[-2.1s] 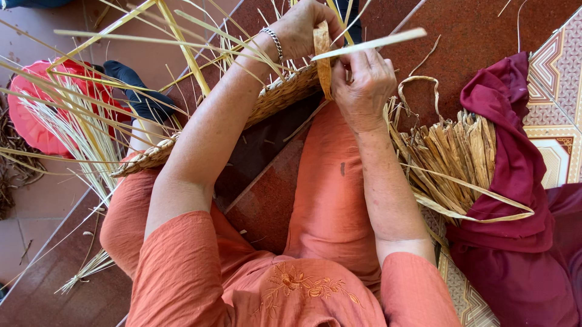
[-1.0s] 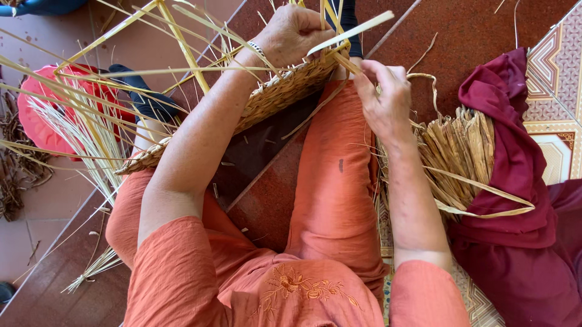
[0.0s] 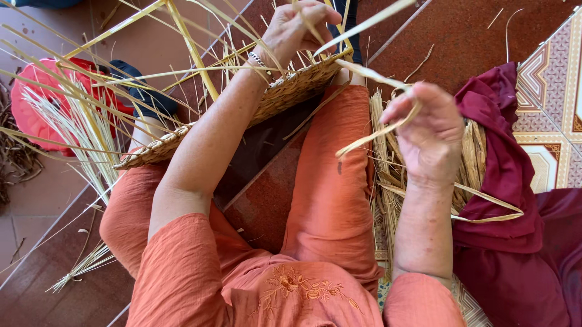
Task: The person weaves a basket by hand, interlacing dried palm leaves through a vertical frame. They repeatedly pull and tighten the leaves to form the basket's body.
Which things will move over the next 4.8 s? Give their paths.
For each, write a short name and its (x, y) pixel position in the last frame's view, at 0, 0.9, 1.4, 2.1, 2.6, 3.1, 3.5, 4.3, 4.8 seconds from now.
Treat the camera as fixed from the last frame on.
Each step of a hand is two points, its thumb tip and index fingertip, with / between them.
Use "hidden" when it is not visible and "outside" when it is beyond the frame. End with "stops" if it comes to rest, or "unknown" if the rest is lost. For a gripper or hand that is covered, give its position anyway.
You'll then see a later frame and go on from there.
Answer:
flat dried palm leaf strip: (400, 91) (340, 39) (338, 44) (344, 34) (385, 109) (354, 73) (356, 74) (393, 95) (348, 54)
left hand: (319, 11)/(332, 22) (330, 41)/(334, 34) (343, 49)/(341, 42) (344, 54)/(341, 40) (336, 49)/(342, 43) (339, 60)/(336, 52) (334, 66)/(330, 50) (342, 39)/(345, 21) (345, 39)/(347, 25)
right hand: (408, 124)/(414, 97) (373, 35)/(371, 40) (335, 59)/(353, 61) (342, 62)/(346, 58) (429, 151)/(429, 156) (359, 86)/(364, 75) (363, 74)/(371, 88) (423, 69)/(409, 81) (387, 37)/(363, 53)

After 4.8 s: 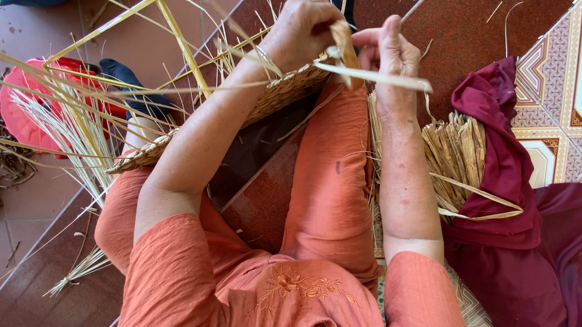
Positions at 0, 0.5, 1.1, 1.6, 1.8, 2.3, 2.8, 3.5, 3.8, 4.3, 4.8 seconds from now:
flat dried palm leaf strip: (346, 50) (336, 38) (348, 37) (341, 35) (362, 82) (346, 94) (363, 86) (369, 94) (407, 36) (328, 39) (337, 39)
left hand: (342, 35)/(344, 20) (339, 41)/(340, 31) (340, 42)/(345, 28) (337, 34)/(341, 26) (340, 35)/(341, 32) (342, 44)/(339, 40) (340, 50)/(338, 46) (333, 52)/(334, 48) (342, 56)/(337, 47) (335, 25)/(328, 32) (323, 23)/(322, 24)
right hand: (385, 32)/(361, 49) (338, 53)/(353, 56) (339, 50)/(351, 49) (347, 53)/(354, 65) (389, 106)/(388, 110) (363, 94)/(374, 75) (374, 100)/(376, 113) (388, 102)/(387, 118) (431, 21)/(402, 17) (351, 30)/(347, 19) (345, 23)/(341, 16)

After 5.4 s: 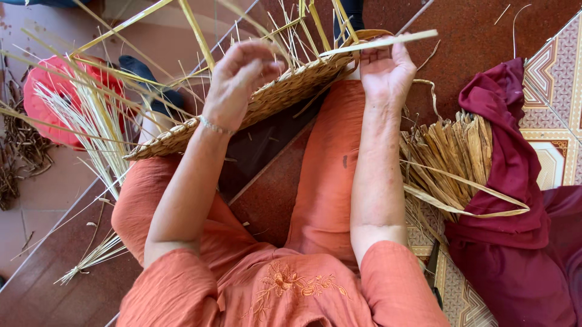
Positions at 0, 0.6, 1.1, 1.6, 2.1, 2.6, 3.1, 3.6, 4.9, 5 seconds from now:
partly woven basket on a yellow frame: (255, 104) (243, 109) (237, 111) (269, 100) (271, 100) (271, 98) (270, 101) (252, 105) (254, 142) (259, 140)
flat dried palm leaf strip: (368, 35) (402, 35) (373, 33) (370, 34) (370, 36) (370, 35) (368, 35) hidden hidden hidden
left hand: (261, 61)/(268, 49) (251, 127)/(255, 120) (295, 32)/(301, 13) (336, 49)/(336, 47) (334, 50)/(341, 47) (337, 51)/(340, 48) (333, 44)/(333, 48) (232, 134)/(237, 129) (175, 182)/(182, 181) (179, 181)/(184, 179)
right hand: (401, 37)/(405, 28) (425, 54)/(441, 38) (337, 58)/(345, 56) (338, 54)/(354, 50) (336, 47)/(351, 49) (339, 52)/(357, 46) (341, 54)/(361, 45) (366, 49)/(376, 36) (370, 50)/(369, 43) (374, 46)/(371, 40)

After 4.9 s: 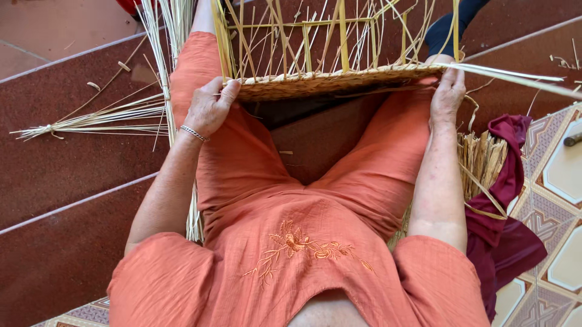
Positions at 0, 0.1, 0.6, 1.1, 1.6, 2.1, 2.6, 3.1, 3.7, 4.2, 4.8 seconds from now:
partly woven basket on a yellow frame: (332, 82) (338, 82) (313, 71) (311, 73) (304, 77) (295, 73) (299, 70) (307, 73) (370, 70) (372, 72) (366, 74)
broad dried palm leaf strip: hidden hidden hidden hidden hidden hidden (471, 163) (477, 117) (310, 84) (273, 74) (272, 70)
long bent pale palm leaf: (486, 193) (486, 193) (486, 193) (486, 193) (483, 200) (443, 222) (419, 196) (419, 196) hidden hidden hidden
left hand: (236, 83)/(233, 87) (242, 83)/(238, 85) (220, 71)/(221, 80) (212, 74)/(215, 74) (215, 78)/(218, 74) (219, 102)/(207, 84) (217, 100)/(205, 81) (221, 100)/(209, 84) (245, 96)/(250, 95) (260, 77)/(267, 71) (248, 69)/(252, 67)
right hand: (459, 55)/(450, 50) (463, 53)/(452, 50) (429, 92)/(430, 88) (453, 158)/(457, 159) (432, 167)/(441, 162) (398, 197)/(395, 195) (468, 167)/(474, 168) (474, 129)/(473, 132) (331, 92)/(337, 87) (277, 78)/(277, 76) (282, 81)/(285, 69)

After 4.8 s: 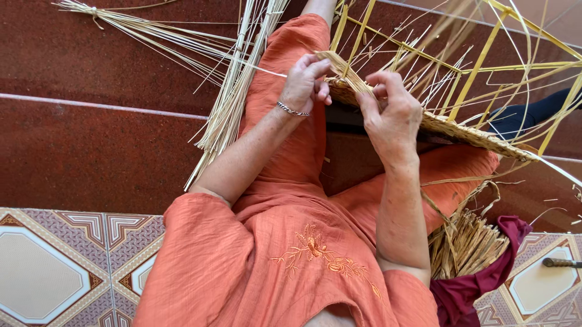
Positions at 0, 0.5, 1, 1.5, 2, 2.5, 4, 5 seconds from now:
partly woven basket on a yellow frame: (436, 125) (434, 124) (435, 125) (443, 127) (449, 128) (443, 126) (424, 119) (415, 116)
broad dried palm leaf strip: (350, 74) (338, 78) (324, 76) (365, 80) (366, 98) (368, 106) (368, 110) (374, 116)
left hand: (323, 60)/(325, 60) (290, 68)/(281, 52) (307, 65)/(315, 69) (344, 81)/(346, 68) (351, 93)/(349, 87) (352, 74)/(350, 25) (345, 67)/(353, 63) (341, 65)/(340, 62)
right hand: (362, 92)/(371, 83) (367, 97)/(373, 99) (359, 90)/(365, 91) (353, 101)/(358, 93) (373, 90)/(392, 101) (377, 115)/(373, 120) (396, 144)/(400, 147) (469, 225)/(459, 229)

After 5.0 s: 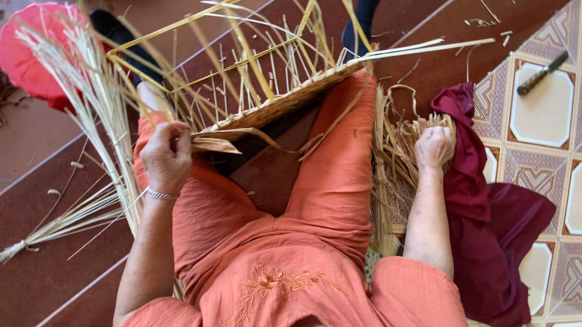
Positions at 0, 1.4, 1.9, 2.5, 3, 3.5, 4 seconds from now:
broad dried palm leaf strip: (250, 134) (291, 121) (287, 127) (297, 132) (292, 141) (254, 140) (300, 147)
left hand: (187, 128)/(183, 128) (201, 143)/(199, 141) (200, 131)/(195, 125) (210, 121)/(214, 112) (214, 136)/(215, 114) (210, 126)/(206, 113) (213, 118)/(204, 119)
right hand: (431, 124)/(429, 134) (207, 134)/(216, 132) (208, 135)/(220, 134) (219, 144)/(221, 133) (210, 131)/(213, 131) (227, 115)/(232, 112) (223, 131)/(235, 128)

